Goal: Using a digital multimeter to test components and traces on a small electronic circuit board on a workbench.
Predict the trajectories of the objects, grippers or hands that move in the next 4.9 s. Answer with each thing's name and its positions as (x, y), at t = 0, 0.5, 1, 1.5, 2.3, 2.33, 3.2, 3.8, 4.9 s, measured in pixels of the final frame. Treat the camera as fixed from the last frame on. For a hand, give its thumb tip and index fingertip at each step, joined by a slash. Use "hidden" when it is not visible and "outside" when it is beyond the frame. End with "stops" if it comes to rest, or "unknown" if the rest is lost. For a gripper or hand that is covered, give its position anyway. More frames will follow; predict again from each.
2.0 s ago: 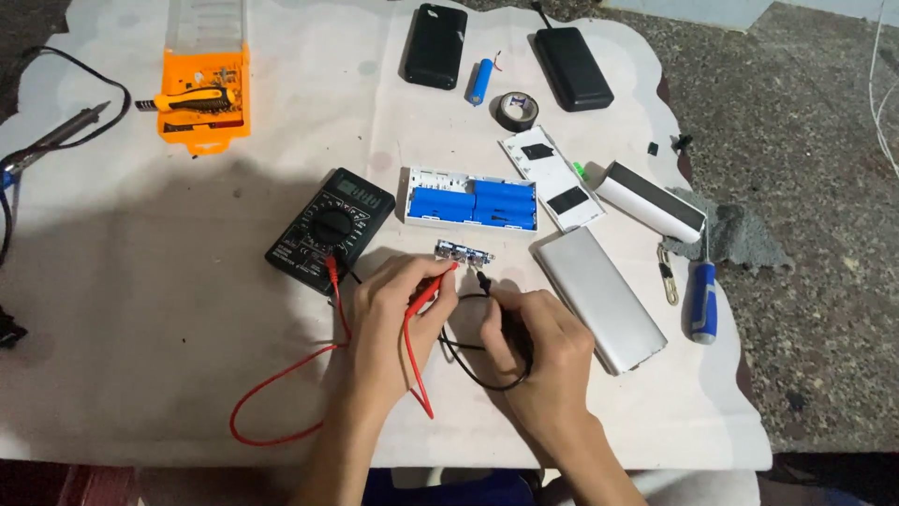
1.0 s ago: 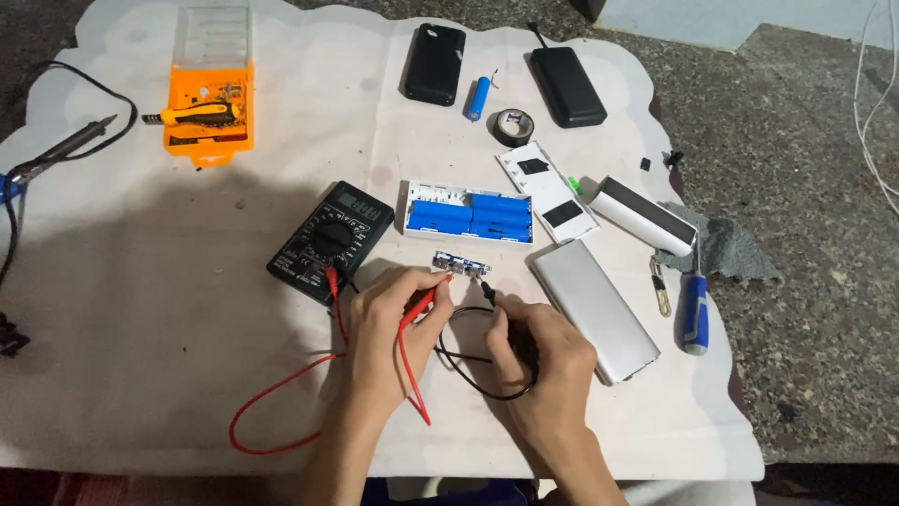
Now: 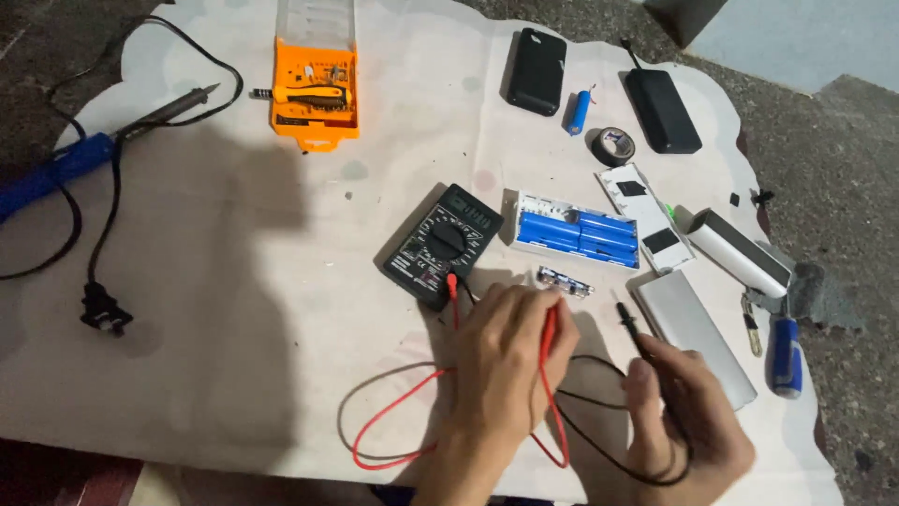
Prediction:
red test probe with lead: (549, 330) (405, 348) (392, 301) (389, 311) (386, 303) (386, 305) (384, 306) (391, 312) (603, 313)
black test probe with lead: (638, 339) (485, 225) (472, 221) (474, 217) (478, 209) (478, 214) (495, 232) (596, 284) (667, 343)
left hand: (561, 300)/(558, 298) (422, 312)/(420, 294) (411, 282)/(408, 277) (411, 292)/(408, 287) (410, 275)/(407, 278) (410, 275)/(407, 277) (406, 279)/(409, 275) (417, 286)/(414, 275) (617, 314)/(627, 295)
right hand: (639, 357)/(640, 344) (457, 241)/(451, 224) (448, 227)/(459, 223) (457, 243)/(445, 234) (439, 236)/(463, 226) (439, 236)/(460, 226) (443, 238)/(467, 231) (552, 280)/(568, 272) (673, 350)/(630, 336)

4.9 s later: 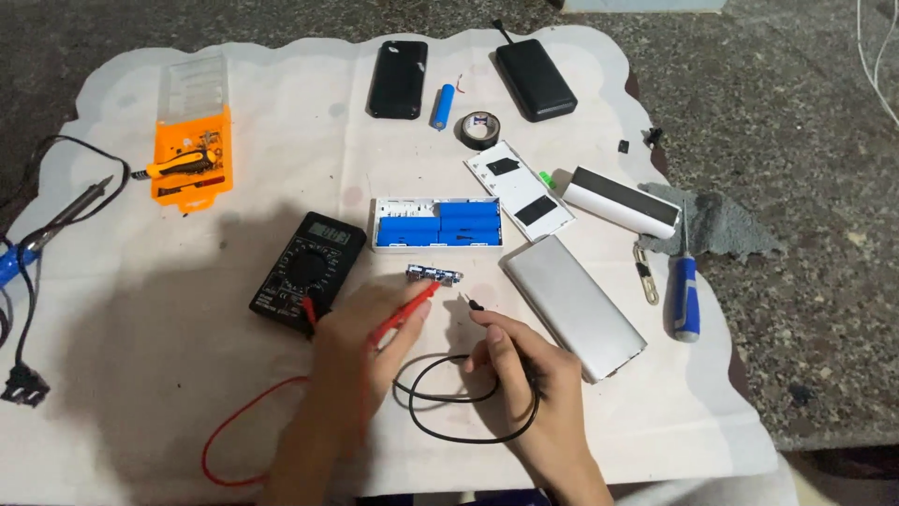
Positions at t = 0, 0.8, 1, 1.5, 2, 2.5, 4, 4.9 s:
red test probe with lead: (406, 309) (367, 306) (366, 306) (372, 305) (376, 311) (370, 312) (376, 319) (363, 319)
black test probe with lead: (494, 323) (459, 299) (461, 299) (463, 299) (466, 305) (462, 309) (465, 310) (479, 310)
left hand: (423, 307)/(429, 287) (383, 298)/(389, 280) (381, 294)/(387, 276) (388, 293)/(389, 289) (405, 292)/(399, 289) (398, 288)/(394, 281) (406, 299)/(399, 301) (387, 291)/(385, 303)
right hand: (491, 330)/(466, 323) (451, 295)/(441, 288) (453, 299)/(440, 292) (458, 299)/(445, 290) (454, 291)/(442, 295) (457, 299)/(442, 299) (454, 300)/(442, 309) (482, 302)/(466, 307)

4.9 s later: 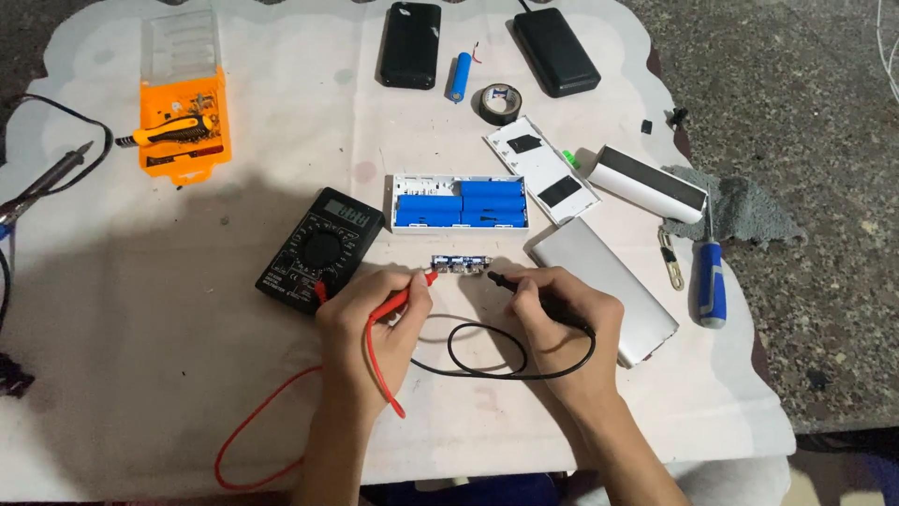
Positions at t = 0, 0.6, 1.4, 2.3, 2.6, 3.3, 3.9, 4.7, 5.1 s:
left hand: (425, 269)/(422, 281) (422, 270)/(419, 285) (422, 274)/(420, 289) (419, 276)/(412, 294) (427, 276)/(424, 287) (424, 278)/(424, 286) (428, 279)/(426, 285) (431, 280)/(422, 280) (447, 277)/(435, 278)

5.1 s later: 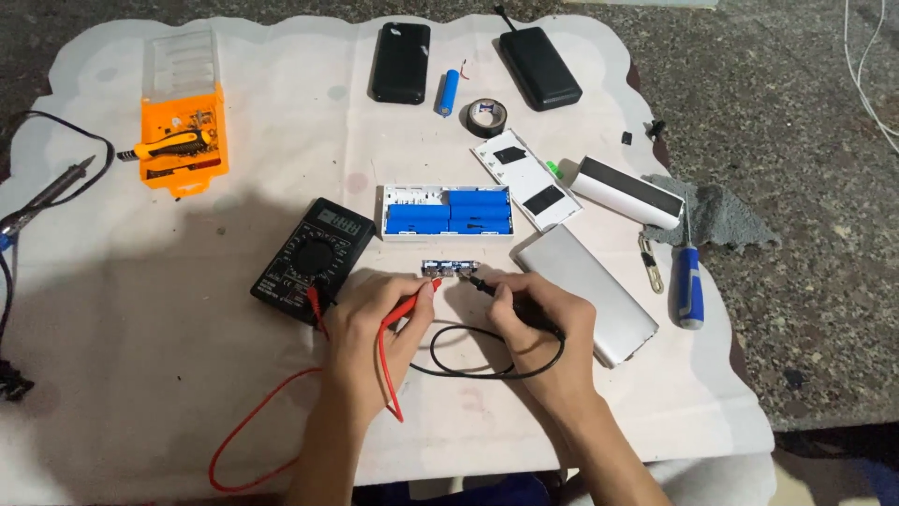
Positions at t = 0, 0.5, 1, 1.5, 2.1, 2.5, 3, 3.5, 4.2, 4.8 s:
left hand: (438, 282)/(427, 283) (437, 288)/(428, 290) (438, 288)/(429, 292) (442, 285)/(432, 281) (448, 286)/(446, 275) (446, 286)/(444, 274) stops
right hand: (494, 282)/(482, 290) (484, 287)/(472, 282) (488, 284)/(478, 283) (506, 281)/(492, 288) (511, 285)/(495, 289) (514, 283)/(499, 293) (509, 284)/(496, 291) (504, 282)/(489, 279) (488, 282)/(477, 271) (492, 279)/(478, 269)

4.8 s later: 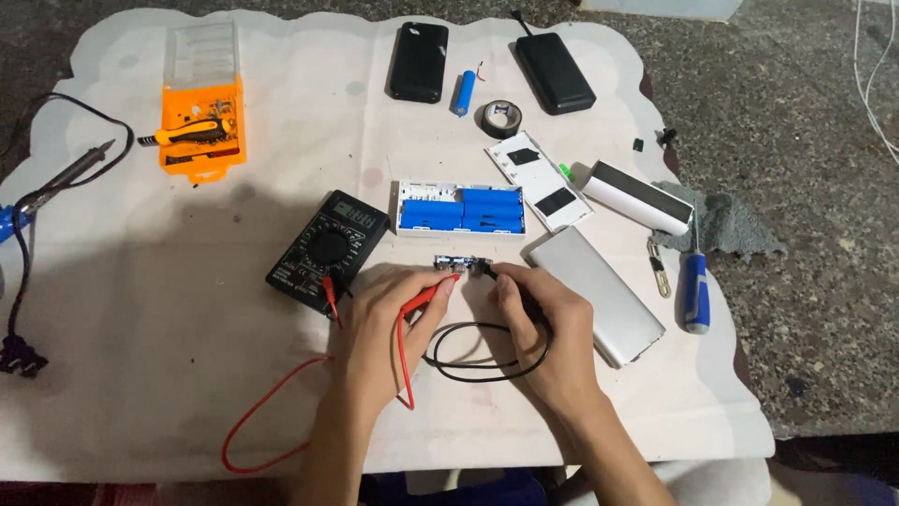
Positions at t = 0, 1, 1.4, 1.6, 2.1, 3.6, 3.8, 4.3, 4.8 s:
red test probe with lead: (424, 297) (425, 296) (421, 295) (421, 293) (422, 294) (407, 282) stops
black test probe with lead: (510, 285) (507, 288) (511, 288) (520, 291) (506, 299) (533, 256) stops
left hand: (457, 283)/(451, 275) (457, 282)/(452, 270) (455, 281)/(447, 267) (455, 279)/(447, 266) (448, 284)/(450, 276) (434, 260)/(433, 271) (435, 260)/(430, 271) (430, 259)/(427, 263) (430, 265)/(438, 262)
right hand: (503, 277)/(489, 267) (502, 283)/(490, 274) (520, 274)/(495, 280) (542, 265)/(504, 284) (513, 286)/(500, 303) (515, 214)/(517, 263) (517, 216)/(512, 264) (517, 215)/(514, 263) (512, 222)/(525, 268)

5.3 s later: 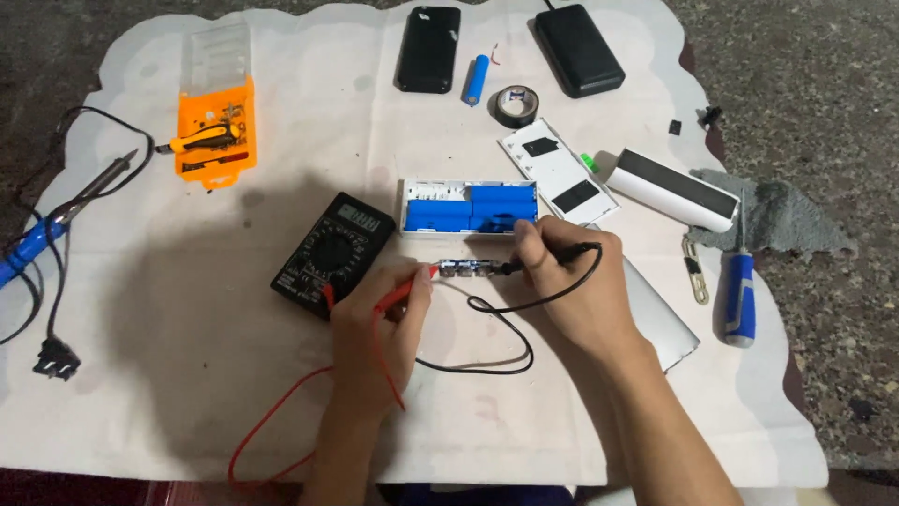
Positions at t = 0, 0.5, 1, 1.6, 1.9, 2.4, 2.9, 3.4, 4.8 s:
black test probe with lead: (544, 259) (540, 260) (534, 261) (539, 261) (545, 254) (534, 266) (526, 259) (524, 255) (494, 270)
small circuit board: (468, 267) (468, 267) (468, 267) (468, 267) (468, 267) (465, 265) (461, 256) stops
right hand: (518, 218)/(528, 273) (516, 219)/(519, 267) (513, 222)/(517, 267) (520, 224)/(517, 262) (529, 211)/(519, 254) (513, 218)/(506, 261) (504, 221)/(507, 263) (494, 225)/(501, 263) (471, 250)/(479, 273)

